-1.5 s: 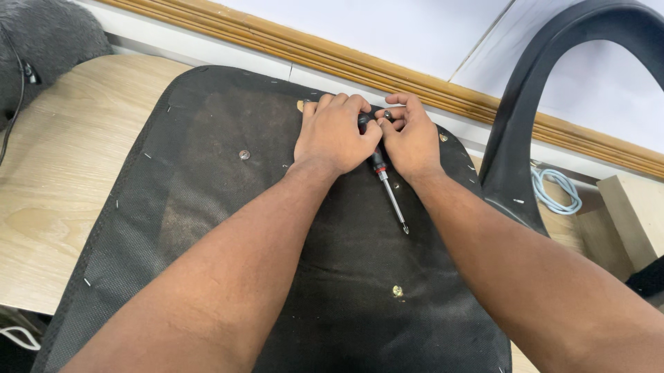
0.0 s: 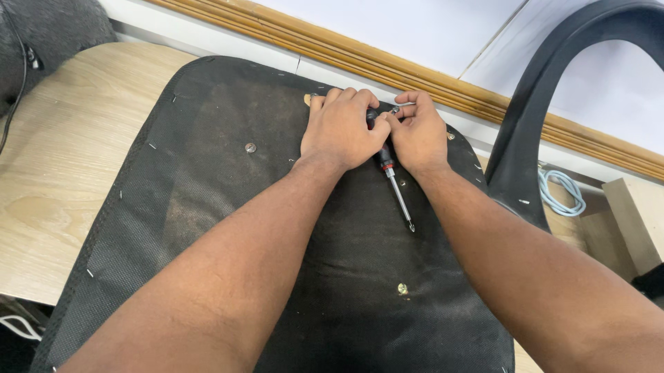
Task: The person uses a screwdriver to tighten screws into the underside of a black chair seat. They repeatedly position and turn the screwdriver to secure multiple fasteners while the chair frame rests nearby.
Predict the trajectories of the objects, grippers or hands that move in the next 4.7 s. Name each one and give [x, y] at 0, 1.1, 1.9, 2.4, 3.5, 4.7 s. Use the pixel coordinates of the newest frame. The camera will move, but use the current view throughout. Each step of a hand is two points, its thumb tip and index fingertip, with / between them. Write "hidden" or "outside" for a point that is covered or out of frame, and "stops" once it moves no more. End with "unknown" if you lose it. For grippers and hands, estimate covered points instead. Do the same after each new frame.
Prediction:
right hand: [386, 118]/[400, 104] [386, 116]/[395, 98] [392, 120]/[402, 108] [384, 119]/[400, 116] [382, 119]/[404, 101] [388, 124]/[389, 112]

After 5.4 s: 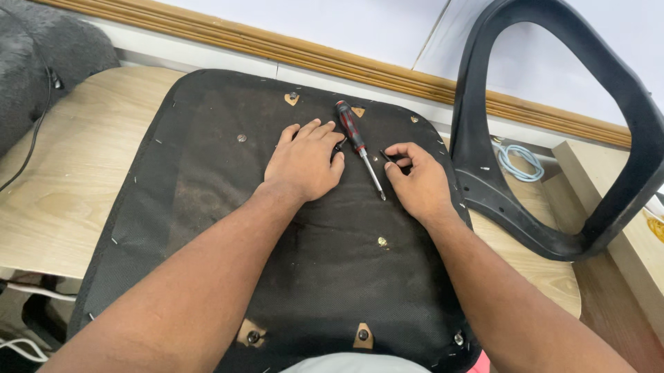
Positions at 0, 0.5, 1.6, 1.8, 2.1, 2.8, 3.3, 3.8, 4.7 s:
red and black screwdriver: [361, 150] [373, 147] [383, 137] [383, 138] [388, 139] [367, 137] [360, 133] [355, 137] [348, 140]
small dark screw: [386, 156] [395, 154] [415, 157] [413, 164] [425, 162] [426, 164] [422, 155] [407, 149] [404, 148]
left hand: [340, 156]/[339, 134] [371, 153]/[375, 129] [377, 159]/[372, 132] [369, 152]/[377, 126] [408, 166]/[406, 160] [390, 170]/[389, 158] [394, 169]/[384, 162] [395, 172]/[386, 156] [395, 167]/[388, 157]
right hand: [389, 168]/[391, 155] [395, 169]/[397, 161] [414, 169]/[409, 162] [412, 172]/[409, 161] [423, 164]/[424, 159] [423, 164]/[426, 160] [418, 157]/[425, 154] [404, 153]/[407, 148] [400, 153]/[403, 150]

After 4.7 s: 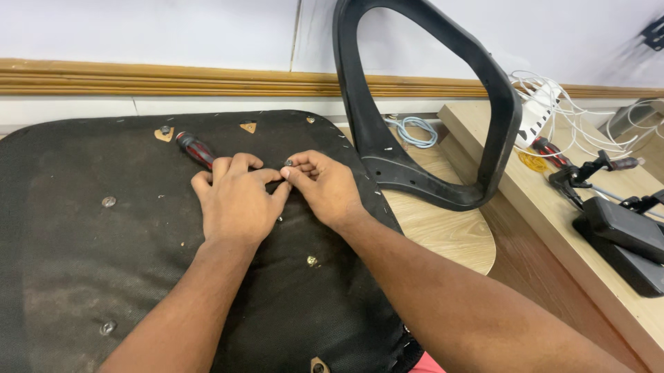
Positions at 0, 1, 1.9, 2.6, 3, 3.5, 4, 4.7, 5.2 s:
left hand: [285, 187]/[275, 178] [275, 179]/[269, 173] [278, 178]/[267, 172] [278, 178]/[266, 173] [277, 176]/[267, 172] stops
right hand: [285, 171]/[288, 166] [277, 170]/[283, 158] [278, 169]/[282, 158] [279, 166]/[285, 157] [280, 166]/[281, 152] [278, 165]/[280, 153] [276, 164]/[276, 150] stops

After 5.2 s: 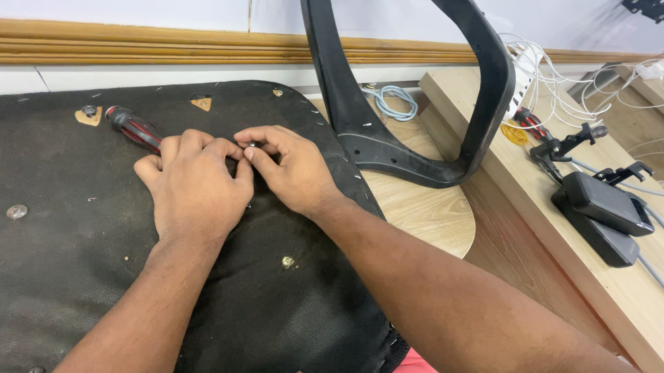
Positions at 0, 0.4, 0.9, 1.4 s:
left hand: [243, 163]/[234, 162] [244, 163]/[232, 160] [232, 165]/[228, 148] [253, 154]/[240, 153]

